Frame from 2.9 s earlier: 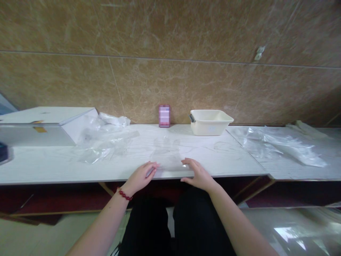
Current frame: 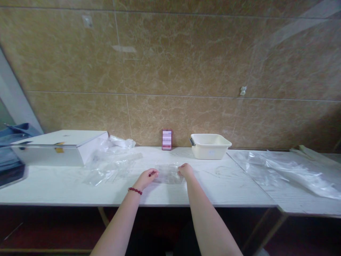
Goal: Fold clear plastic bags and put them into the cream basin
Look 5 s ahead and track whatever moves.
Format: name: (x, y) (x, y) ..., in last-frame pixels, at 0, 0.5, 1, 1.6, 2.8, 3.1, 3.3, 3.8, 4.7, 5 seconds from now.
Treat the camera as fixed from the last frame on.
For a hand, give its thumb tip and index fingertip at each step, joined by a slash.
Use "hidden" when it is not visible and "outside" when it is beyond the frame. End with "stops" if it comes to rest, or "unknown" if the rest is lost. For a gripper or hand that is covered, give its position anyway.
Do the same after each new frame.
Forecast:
left hand: (159, 174)/(159, 174) (159, 175)/(159, 175) (159, 176)/(159, 172) (158, 176)/(157, 171) (158, 176)/(157, 172) (157, 176)/(157, 172) (155, 179)/(155, 173) (173, 169)/(175, 166) (167, 173)/(163, 164) (172, 177)/(170, 166)
right hand: (181, 170)/(180, 171) (184, 168)/(183, 169) (182, 172)/(182, 169) (184, 172)/(182, 169) (164, 175)/(163, 169) (163, 176)/(163, 169) (162, 176)/(163, 169) (166, 178)/(164, 169) (179, 173)/(179, 165) (181, 182)/(178, 179)

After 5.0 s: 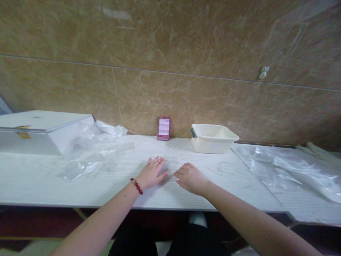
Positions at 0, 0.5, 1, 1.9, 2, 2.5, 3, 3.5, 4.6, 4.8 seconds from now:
clear plastic bag: (170, 171) (169, 170) (164, 151) (165, 153) (165, 158) (166, 156) (167, 155) (167, 152) (169, 155) (169, 155)
left hand: (167, 174)/(166, 161) (168, 177)/(170, 165) (159, 148)/(164, 149) (158, 153)/(161, 148) (158, 154)/(161, 151) (158, 150)/(159, 145) (159, 153)/(161, 149) (156, 150)/(159, 146) (161, 152)/(163, 146) (164, 155)/(165, 146)
right hand: (178, 182)/(174, 176) (177, 172)/(176, 172) (184, 141)/(173, 149) (174, 152)/(172, 150) (174, 153)/(172, 152) (176, 152)/(175, 152) (175, 150)/(176, 149) (177, 150)/(181, 148) (178, 146)/(176, 149) (179, 146)/(178, 149)

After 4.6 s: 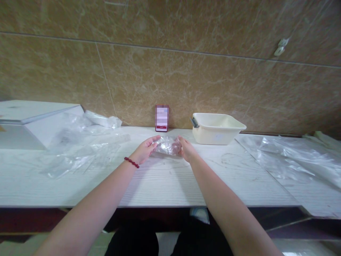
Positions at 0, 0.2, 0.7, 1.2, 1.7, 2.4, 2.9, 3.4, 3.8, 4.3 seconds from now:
clear plastic bag: (167, 146) (168, 146) (167, 151) (165, 149) (166, 147) (167, 146) (168, 145) (186, 120) (208, 115) (208, 120)
left hand: (159, 144)/(160, 137) (162, 147)/(163, 137) (155, 140)/(164, 142) (163, 154)/(166, 150) (163, 151)/(167, 145) (164, 151)/(167, 143) stops
right hand: (178, 136)/(176, 140) (179, 136)/(178, 141) (177, 137)/(177, 141) (179, 134)/(172, 139) (171, 142)/(172, 144) (172, 142)/(172, 142) (173, 140)/(174, 140) (188, 117)/(187, 116) (210, 110)/(209, 109) (208, 118)/(205, 117)

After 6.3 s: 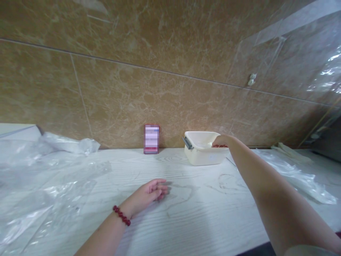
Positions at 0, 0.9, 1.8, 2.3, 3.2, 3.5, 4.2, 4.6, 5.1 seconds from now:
clear plastic bag: hidden (27, 220) (41, 218) (36, 209) (101, 215) (140, 199) (172, 234) (174, 245) outside
left hand: (164, 191)/(167, 183) (159, 181)/(161, 179) (74, 192)/(71, 187) (57, 176)/(59, 177) (95, 148)/(99, 147) (106, 156)/(113, 149) (155, 204)/(166, 188) (148, 182)/(145, 181) (133, 192)/(129, 192)
right hand: (213, 147)/(215, 148) (157, 170)/(160, 172) (160, 170)/(163, 172) (161, 171)/(164, 172) (140, 207)/(148, 172) (155, 185)/(150, 181) (152, 188)/(154, 196) (171, 169)/(160, 187) (175, 200)/(163, 182)

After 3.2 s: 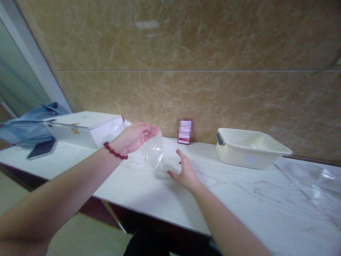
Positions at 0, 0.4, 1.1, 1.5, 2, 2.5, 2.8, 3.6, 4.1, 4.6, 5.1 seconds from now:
clear plastic bag: (153, 151) (170, 156) (186, 182) (185, 181) (178, 179) (178, 200) (180, 178) (186, 158) (183, 161) (184, 169) (185, 155)
left hand: (149, 127)/(152, 126) (154, 134)/(158, 130) (180, 170)/(189, 164) (176, 154)/(175, 154) (167, 155)/(165, 156) (169, 157)/(168, 159) (176, 145)/(172, 140) (174, 138)/(172, 140) (173, 140)/(171, 143) (169, 141)/(167, 142) (174, 130)/(172, 132)
right hand: (171, 172)/(178, 151) (182, 161)/(179, 158) (179, 162)/(181, 169) (194, 151)/(185, 163) (193, 168)/(186, 157) (193, 158)/(187, 157) (197, 144)/(197, 148) (197, 144)/(202, 145) (196, 147)/(199, 142) (208, 155)/(206, 149) (201, 142)/(203, 145)

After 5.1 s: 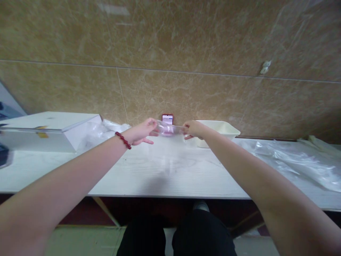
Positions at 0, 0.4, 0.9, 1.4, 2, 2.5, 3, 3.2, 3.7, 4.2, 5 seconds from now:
clear plastic bag: (170, 139) (171, 133) (169, 146) (168, 161) (169, 161) (169, 162) (169, 161) (170, 162) (170, 163) (169, 160) (164, 159)
left hand: (159, 124)/(157, 125) (159, 119)/(160, 120) (158, 142)/(161, 140) (161, 171)/(160, 172) (174, 173)/(175, 165) (175, 178)/(177, 167) (174, 177)/(176, 165) (174, 177)/(176, 165) (167, 161)/(169, 154) (153, 146)/(150, 142) (153, 147)/(152, 147)
right hand: (181, 131)/(182, 134) (184, 124)/(182, 124) (180, 144)/(178, 142) (180, 169)/(175, 165) (175, 156)/(168, 154) (168, 155)/(164, 149) (172, 150)/(170, 143) (177, 163)/(173, 154) (174, 159)/(174, 151) (167, 174)/(166, 162) (163, 160)/(156, 159)

